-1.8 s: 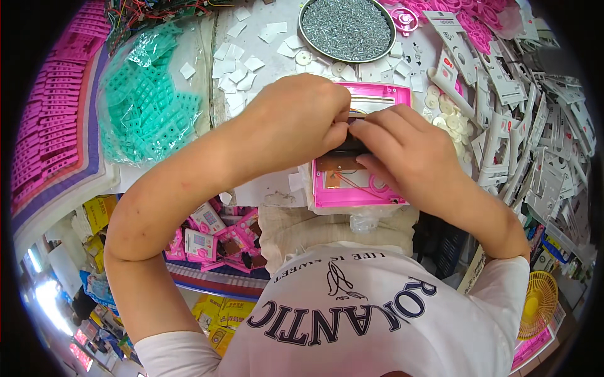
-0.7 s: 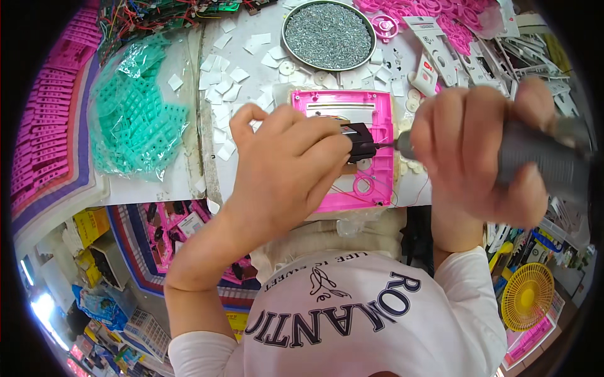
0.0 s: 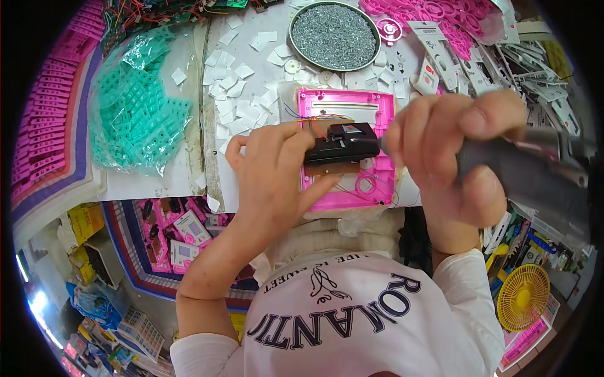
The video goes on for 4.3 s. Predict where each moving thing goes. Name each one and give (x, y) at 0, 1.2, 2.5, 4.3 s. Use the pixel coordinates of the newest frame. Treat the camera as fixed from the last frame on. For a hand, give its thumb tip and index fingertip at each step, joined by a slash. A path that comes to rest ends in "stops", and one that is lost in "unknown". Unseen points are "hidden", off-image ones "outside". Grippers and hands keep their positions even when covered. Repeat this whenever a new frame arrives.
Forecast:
black plastic mechanism: (342, 145) (335, 147) (350, 110) (362, 106)
grey electric screwdriver: (514, 174) (479, 228) (515, 11) (531, 104)
left hand: (331, 173)/(321, 141) (338, 169)/(326, 138) (330, 162)/(296, 110) (371, 110)/(370, 105)
right hand: (480, 198)/(470, 97) (358, 240)/(371, 178) (367, 103)/(367, 102) (516, 107)/(515, 48)

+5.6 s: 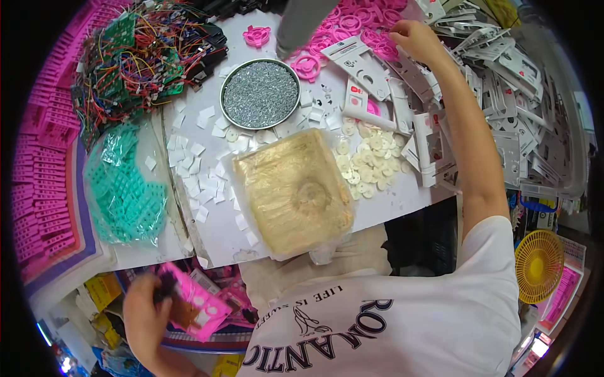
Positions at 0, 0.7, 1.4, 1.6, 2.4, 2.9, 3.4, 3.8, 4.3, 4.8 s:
pink toy panel with keypad holes: hidden hidden hidden hidden (51, 177) (249, 178) (257, 178) (259, 178) (267, 168) (266, 173)
silver printed faceplate: hidden hidden hidden hidden hidden (486, 70) (276, 191) (268, 195) (261, 198) (261, 199)
left hand: (171, 303)/(158, 281) (319, 243)/(311, 205) (72, 118)/(66, 123) (67, 86)/(53, 97) (53, 227)/(48, 215) (218, 217)/(218, 190) (253, 230)/(237, 191) (255, 227)/(205, 186) (250, 216)/(203, 174) (270, 228)/(204, 178)
right hand: (392, 36)/(394, 31) (318, 183)/(321, 178) (325, 182)/(327, 177) (326, 188)/(325, 174) (427, 111)/(430, 98) (498, 115)/(500, 98) (338, 205)/(350, 162) (288, 202)/(284, 157) (285, 193)/(288, 150) (305, 168)/(288, 161)

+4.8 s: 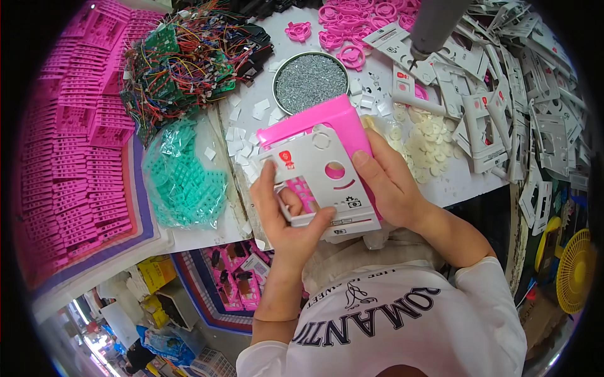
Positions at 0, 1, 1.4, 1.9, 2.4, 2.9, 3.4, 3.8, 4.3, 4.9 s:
pink toy panel with keypad holes: (319, 158) (315, 161) (302, 162) (322, 149) (354, 161) (348, 185) (347, 179) stops
silver printed faceplate: (316, 184) (312, 177) (299, 174) (321, 158) (334, 172) (345, 185) (345, 179) (343, 165) hidden hidden
left hand: (325, 211)/(260, 165) (314, 198)/(250, 158) (248, 177)/(233, 158) (240, 174)/(269, 170) (294, 173)/(290, 162) (313, 210)/(335, 185) (310, 206)/(332, 181) (356, 222)/(357, 187) (371, 216)/(372, 190) (388, 238)/(379, 236)
right hand: (356, 151)/(340, 146) (334, 171)/(319, 140) (355, 219)/(337, 171) (362, 208)/(351, 165) (391, 155)/(367, 134) (397, 179)/(379, 152) (390, 181)/(374, 156) (397, 176)/(383, 152) (412, 107)/(399, 98) (394, 224)/(378, 208)

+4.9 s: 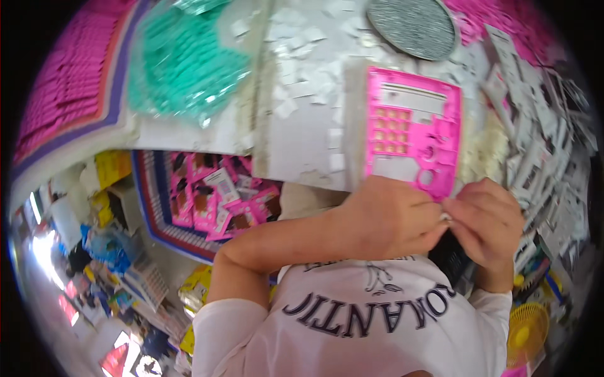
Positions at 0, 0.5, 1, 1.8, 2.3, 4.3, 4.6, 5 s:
grey electric screwdriver: hidden hidden hidden hidden hidden (545, 217) (554, 188) (582, 154)
small white plastic gear: (445, 218) (427, 157) stops
left hand: (432, 228)/(426, 222) (395, 175)/(406, 154) (396, 175)/(407, 154) (406, 28)/(401, 25) (433, 94)/(426, 86) (404, 181)/(403, 171) (412, 180)/(421, 169) (203, 32)/(200, 18)
right hand: (446, 218)/(451, 197) (435, 159)/(442, 157) (433, 152)/(439, 144) (440, 152)/(449, 146) unknown

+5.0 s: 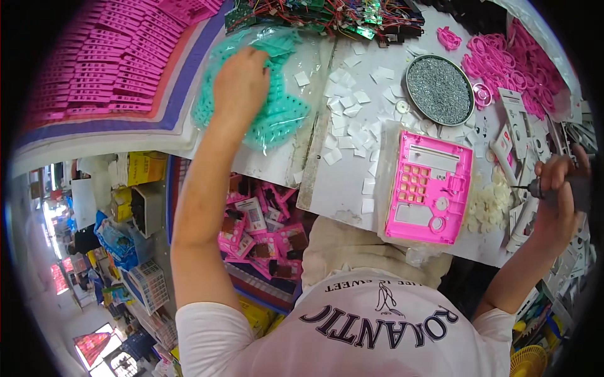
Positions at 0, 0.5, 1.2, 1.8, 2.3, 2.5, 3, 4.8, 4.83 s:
teal rubber keypad: hidden (314, 109) (399, 241) (419, 200) (414, 184) (410, 175) (415, 185) stops
left hand: (273, 73)/(271, 59) (299, 119)/(301, 108) (389, 244)/(402, 220) (360, 202)/(360, 168) (354, 196)/(355, 167) (357, 190)/(358, 164) outside outside outside

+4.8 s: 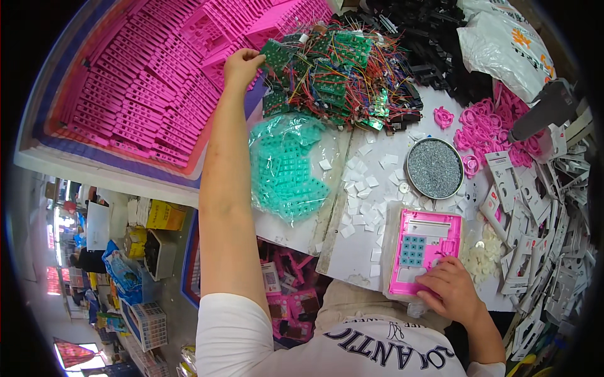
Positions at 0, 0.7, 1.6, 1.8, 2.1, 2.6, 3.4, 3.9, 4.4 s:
brown and green circuit board with wires: (277, 55) (366, 120) (398, 232) (395, 233) (395, 242) (399, 246) (408, 307) (422, 277) (415, 252)
left hand: (263, 57)/(258, 58) (336, 123)/(338, 124) (397, 244)/(400, 220) (392, 244)/(396, 226) (394, 246)/(400, 227) (392, 256)/(395, 226) (400, 307)/(418, 301) (397, 307)/(408, 282) (380, 327)/(397, 291)
right hand: (420, 294)/(422, 282) (413, 247)/(409, 194) (428, 247)/(430, 228) (441, 234)/(437, 233) (437, 237)/(425, 235) (427, 242)/(416, 239) (474, 341)/(497, 277) (427, 280)/(418, 261) (420, 249)/(422, 231)

